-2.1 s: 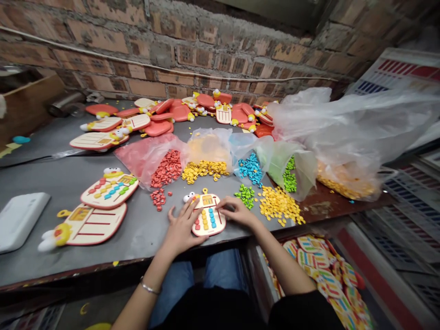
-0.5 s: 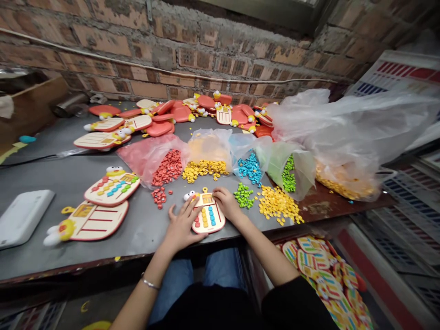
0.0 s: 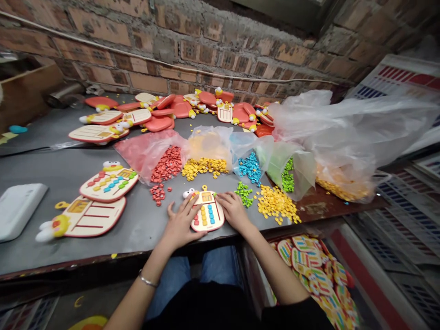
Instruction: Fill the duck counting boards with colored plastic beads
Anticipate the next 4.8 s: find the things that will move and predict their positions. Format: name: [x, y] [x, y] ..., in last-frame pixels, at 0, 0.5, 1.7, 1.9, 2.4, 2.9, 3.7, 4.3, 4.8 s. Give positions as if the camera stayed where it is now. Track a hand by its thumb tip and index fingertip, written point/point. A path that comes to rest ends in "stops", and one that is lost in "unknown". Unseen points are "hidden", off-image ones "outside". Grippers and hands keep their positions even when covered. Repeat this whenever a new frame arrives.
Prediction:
green plastic bead: [215, 196] hidden [220, 214] stops
right hand: [220, 204]/[212, 198] [208, 210]/[204, 209] [232, 200]/[228, 201] [234, 200]/[232, 203] [214, 196]/[212, 197] [232, 190]/[230, 190] [235, 193]/[232, 191] [213, 196]/[209, 196] [239, 192]/[237, 193]

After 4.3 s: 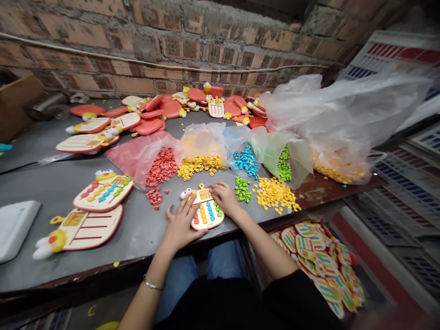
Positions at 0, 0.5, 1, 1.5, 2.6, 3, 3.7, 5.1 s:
right hand: [210, 194]/[207, 195] [236, 187]/[235, 188] [249, 186]/[246, 186] [257, 185]/[255, 185] [224, 198]/[223, 200] [211, 191]/[212, 193] [210, 193]/[209, 192] unknown

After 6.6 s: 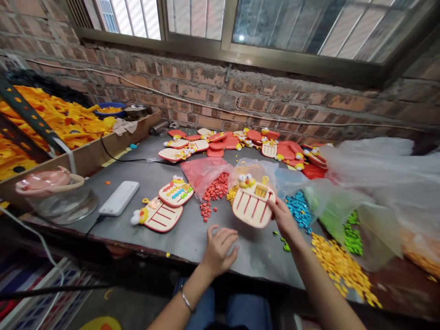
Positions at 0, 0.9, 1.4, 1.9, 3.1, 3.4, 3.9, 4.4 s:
duck counting board: [253, 204] [245, 245] stops
left hand: [236, 246]/[238, 240] [236, 256]/[235, 236] [240, 261]/[237, 228] [240, 263]/[237, 228] [240, 262]/[237, 232] [240, 261]/[236, 231] [240, 263]/[235, 226] [239, 263]/[234, 232]
right hand: [265, 197]/[260, 195] [226, 211]/[223, 212] [252, 225]/[251, 228] [238, 236]/[237, 239] [251, 216]/[247, 216] [253, 226]/[251, 229] [235, 240]/[236, 238] [207, 213]/[202, 212]

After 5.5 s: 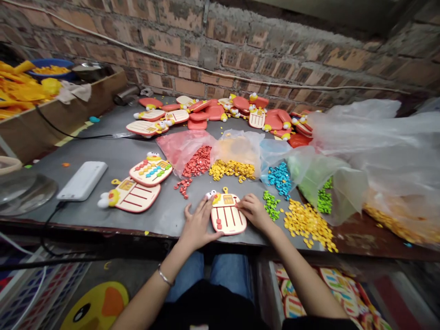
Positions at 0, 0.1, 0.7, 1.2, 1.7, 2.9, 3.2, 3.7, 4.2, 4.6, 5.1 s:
yellow plastic bead: hidden hidden hidden hidden hidden hidden hidden [237, 191] [234, 202] [230, 211] [226, 224]
right hand: [237, 206]/[235, 207] [235, 208]/[232, 210] [222, 210]/[213, 213] [195, 196]/[189, 197] [223, 194]/[223, 195] [217, 207]/[215, 206] [231, 187]/[228, 184] [241, 191]/[241, 190] [238, 200]/[233, 199] [237, 206]/[234, 207] [233, 200]/[230, 195]

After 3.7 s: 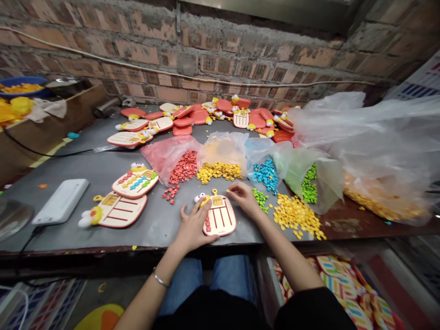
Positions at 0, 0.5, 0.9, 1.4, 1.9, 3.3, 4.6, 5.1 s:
yellow plastic bead: [225, 192] [222, 204] [220, 213] [216, 226] stops
right hand: [228, 191]/[228, 191] [226, 201]/[221, 201] [225, 207]/[222, 209] [221, 202]/[218, 197] [229, 180]/[225, 181] [230, 187]/[226, 184] [224, 203]/[222, 203] [216, 212]/[212, 205]

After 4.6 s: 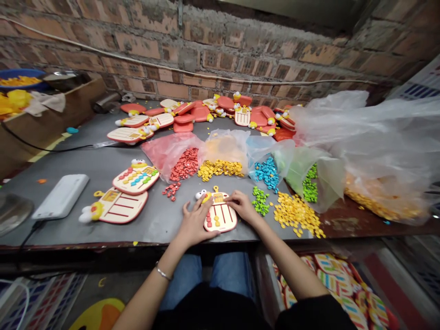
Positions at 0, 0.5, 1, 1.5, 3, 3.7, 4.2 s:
right hand: [225, 200]/[223, 200] [218, 209]/[213, 202] [225, 174]/[219, 173] [226, 198]/[224, 200] [263, 178]/[259, 176] [226, 197]/[223, 198] [230, 204]/[228, 206]

